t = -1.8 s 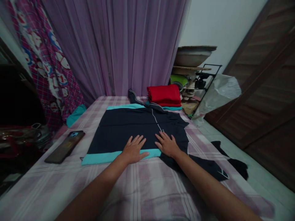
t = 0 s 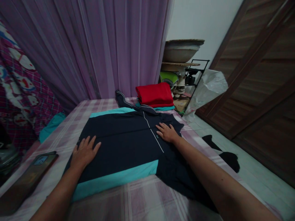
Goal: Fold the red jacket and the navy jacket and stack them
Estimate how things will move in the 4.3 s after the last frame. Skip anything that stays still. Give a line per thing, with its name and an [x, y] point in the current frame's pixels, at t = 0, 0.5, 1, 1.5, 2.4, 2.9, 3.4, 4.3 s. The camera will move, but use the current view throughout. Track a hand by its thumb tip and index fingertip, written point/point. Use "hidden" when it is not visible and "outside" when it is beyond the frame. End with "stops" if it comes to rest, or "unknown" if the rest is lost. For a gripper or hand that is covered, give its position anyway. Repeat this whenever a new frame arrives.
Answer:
navy jacket with turquoise panels: [129, 144] [129, 144] [129, 146] [130, 151] [129, 143] [131, 137] [134, 132] [135, 138]
left hand: [98, 144]/[93, 137] [98, 143]/[94, 136] [98, 143]/[93, 136] [95, 146]/[95, 139] [92, 188]/[97, 175] [83, 170]/[86, 167] [87, 145]/[83, 141] [73, 165]/[74, 151]
right hand: [156, 132]/[155, 126] [163, 133]/[161, 130] [178, 147]/[182, 147] [206, 179]/[201, 172] [167, 138]/[173, 128] [169, 106]/[169, 111] [169, 119]/[173, 122] [185, 155]/[183, 149]

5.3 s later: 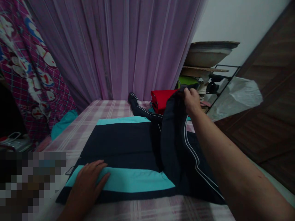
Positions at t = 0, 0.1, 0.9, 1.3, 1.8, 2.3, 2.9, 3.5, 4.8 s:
navy jacket with turquoise panels: [146, 153] [145, 154] [144, 150] [146, 149] [146, 147] [145, 152] [143, 151] [145, 153] [145, 153]
left hand: [107, 174]/[107, 166] [106, 174]/[104, 171] [104, 171]/[104, 162] [102, 174]/[101, 171] [129, 160]/[128, 151] [155, 121]/[150, 120] [148, 120]/[143, 117] [153, 201]/[157, 179] [93, 187]/[95, 167]

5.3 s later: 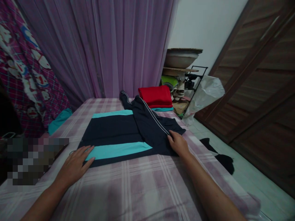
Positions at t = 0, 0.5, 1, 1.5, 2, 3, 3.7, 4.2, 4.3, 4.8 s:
left hand: [93, 158]/[93, 146] [91, 157]/[89, 146] [116, 122]/[113, 119] [132, 107]/[129, 107] [120, 118]/[114, 113] [126, 154]/[128, 143] [127, 157]/[127, 144] [102, 152]/[100, 142] stops
right hand: [167, 136]/[168, 131] [157, 127]/[158, 126] [157, 126]/[157, 126] [156, 126]/[156, 125] [167, 132]/[167, 133] [154, 143]/[153, 135] [157, 140]/[157, 132] unknown

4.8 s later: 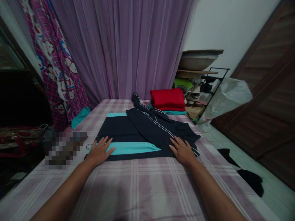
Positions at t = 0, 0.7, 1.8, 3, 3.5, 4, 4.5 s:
left hand: [113, 149]/[111, 139] [127, 130]/[128, 127] [132, 112]/[133, 115] [108, 137]/[110, 134] [120, 141]/[116, 133] [118, 142]/[117, 134] [116, 142]/[115, 136]
right hand: [170, 146]/[170, 139] [175, 144]/[175, 137] [177, 144]/[176, 138] [154, 133]/[151, 126] [141, 141]/[142, 134] [178, 138]/[175, 134] [186, 137]/[189, 142]

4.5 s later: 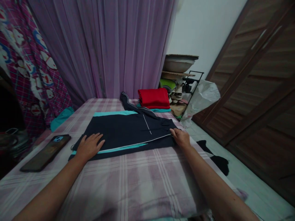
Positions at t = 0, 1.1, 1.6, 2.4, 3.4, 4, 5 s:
navy jacket with turquoise panels: [129, 132] [131, 132] [131, 132] [131, 132] [131, 132] [132, 131] [133, 137]
left hand: [103, 141]/[102, 135] [118, 146]/[117, 137] [105, 139]/[103, 132] [103, 143]/[100, 136] [101, 146]/[102, 143] [84, 157]/[97, 150] [98, 145]/[97, 137]
right hand: [169, 131]/[172, 136] [159, 142]/[157, 136] [141, 132]/[141, 124] [157, 137]/[157, 130] [148, 142]/[147, 136] [163, 143]/[156, 141] [140, 144]/[139, 137]

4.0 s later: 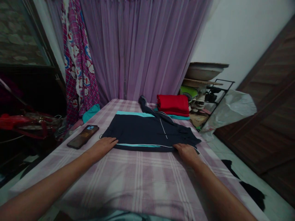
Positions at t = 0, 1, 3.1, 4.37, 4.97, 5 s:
navy jacket with turquoise panels: [150, 131] [149, 137] [148, 141] hidden [148, 141] [148, 141]
left hand: [108, 145]/[118, 142] [119, 138]/[118, 131] [112, 122]/[117, 122] [132, 135]/[135, 130] [146, 130]/[156, 128] [150, 131]/[159, 131]
right hand: [179, 150]/[172, 147] [156, 145]/[155, 139] [176, 127]/[174, 127] unknown

